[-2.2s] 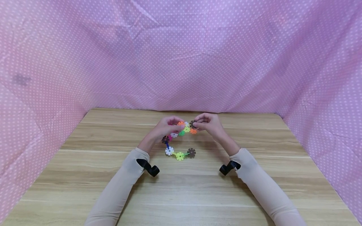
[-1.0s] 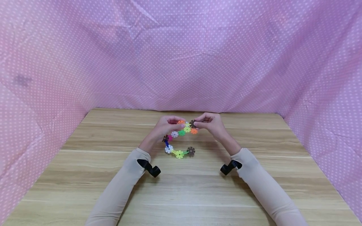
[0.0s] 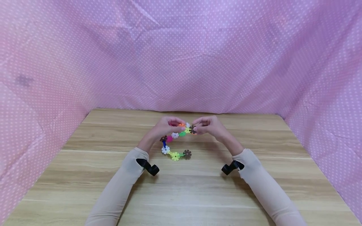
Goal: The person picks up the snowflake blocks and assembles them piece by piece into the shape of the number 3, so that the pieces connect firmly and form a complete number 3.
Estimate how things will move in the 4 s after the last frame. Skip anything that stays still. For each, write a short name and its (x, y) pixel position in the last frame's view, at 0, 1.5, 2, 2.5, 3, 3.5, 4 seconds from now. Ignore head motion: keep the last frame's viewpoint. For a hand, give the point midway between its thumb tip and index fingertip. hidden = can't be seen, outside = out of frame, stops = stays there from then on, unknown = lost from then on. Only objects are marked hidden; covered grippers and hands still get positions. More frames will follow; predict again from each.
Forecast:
multicolored snowflake block chain: (164, 139) (168, 125) (167, 122) (171, 119) (176, 118) stops
brown snowflake block: (193, 129) (193, 132) (188, 143) (189, 145) (189, 145) (186, 143) (185, 143)
right hand: (192, 127) (193, 131) (189, 143) (194, 139) (197, 134) (192, 134) (197, 133)

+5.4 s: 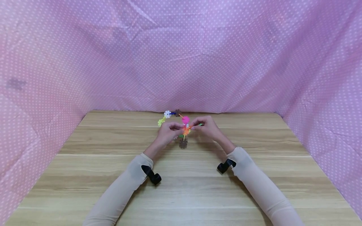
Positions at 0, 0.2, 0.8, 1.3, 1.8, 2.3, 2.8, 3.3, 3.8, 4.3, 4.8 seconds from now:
brown snowflake block: (183, 144) (182, 143) (182, 142) (179, 141) (177, 142) (177, 143) (178, 144) (178, 144) (177, 142) stops
green snowflake block: (201, 124) (201, 124) (201, 124) (201, 124) (201, 124) (201, 124) (201, 124) (202, 125) (200, 126) (193, 123) (191, 124)
right hand: (189, 128) (189, 128) (188, 127) (187, 126) (200, 117) (202, 123) (199, 123) (200, 125) (200, 125) (193, 121) (192, 122)

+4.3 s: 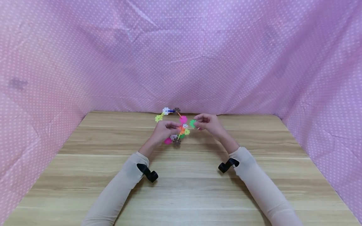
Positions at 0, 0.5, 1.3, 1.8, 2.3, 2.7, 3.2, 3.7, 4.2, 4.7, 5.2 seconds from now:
right hand: (193, 122) (192, 123) (190, 124) (191, 124) (191, 122) (191, 121) (190, 122) (190, 123) (191, 122) (200, 122) (206, 126)

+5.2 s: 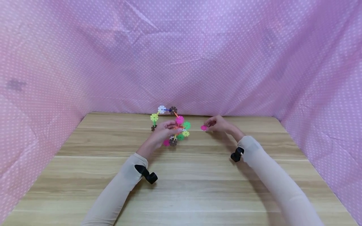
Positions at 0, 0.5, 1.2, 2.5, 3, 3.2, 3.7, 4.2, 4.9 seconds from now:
multicolored snowflake block chain: (173, 110) (173, 110) (173, 110) (169, 107) (169, 108) (171, 105) stops
brown snowflake block: (173, 141) (173, 142) (173, 142) (173, 139) (173, 139) (169, 138) stops
pink snowflake block: (204, 127) (203, 128) (202, 133) (192, 122) stops
left hand: (179, 128) (179, 127) (179, 128) (177, 124) (177, 123) (177, 122) stops
right hand: (205, 128) (203, 130) (202, 135) (193, 122) (192, 122) (191, 123) stops

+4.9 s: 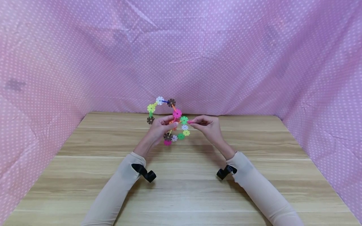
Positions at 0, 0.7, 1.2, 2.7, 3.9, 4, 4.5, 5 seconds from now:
multicolored snowflake block chain: (171, 103) (173, 103) (173, 103) (168, 106) (158, 143) stops
brown snowflake block: (167, 136) (167, 137) (167, 138) (175, 139) (188, 159) (188, 158) (187, 154) (188, 153)
green snowflake block: (184, 120) (184, 121) (184, 121) (186, 119) (179, 136) stops
pink snowflake block: (190, 122) (191, 122) (191, 123) (192, 120) (182, 130) stops
left hand: (175, 120) (176, 121) (176, 121) (179, 122) (178, 134) (176, 134) (174, 132) (174, 132)
right hand: (190, 124) (191, 124) (191, 124) (192, 120) (182, 132) (181, 131) (187, 131) (184, 135)

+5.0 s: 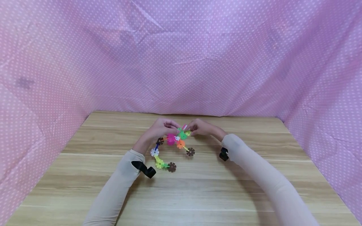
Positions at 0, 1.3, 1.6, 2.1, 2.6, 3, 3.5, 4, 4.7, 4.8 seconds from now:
multicolored snowflake block chain: (160, 141) (161, 141) (162, 141) (162, 140) (159, 143) (159, 142) (160, 142) (156, 144) stops
green snowflake block: (182, 134) (181, 133) (182, 134) (180, 135) (179, 135) (178, 135) (178, 136) (173, 133) stops
pink snowflake block: (184, 128) (184, 127) (184, 127) (184, 128) (183, 129) (184, 130) (182, 128) (177, 127) hidden hidden
yellow snowflake block: (188, 134) (189, 121) (189, 122) (189, 123) (187, 126) (188, 127) (186, 126) (180, 123) stops
left hand: (178, 131) (179, 130) (179, 130) (182, 128) (183, 130) (184, 131) (182, 129) (177, 125) stops
right hand: (186, 134) (189, 120) (189, 120) (187, 122) (186, 124) (187, 125) (185, 123) (186, 131) (182, 138) (181, 138)

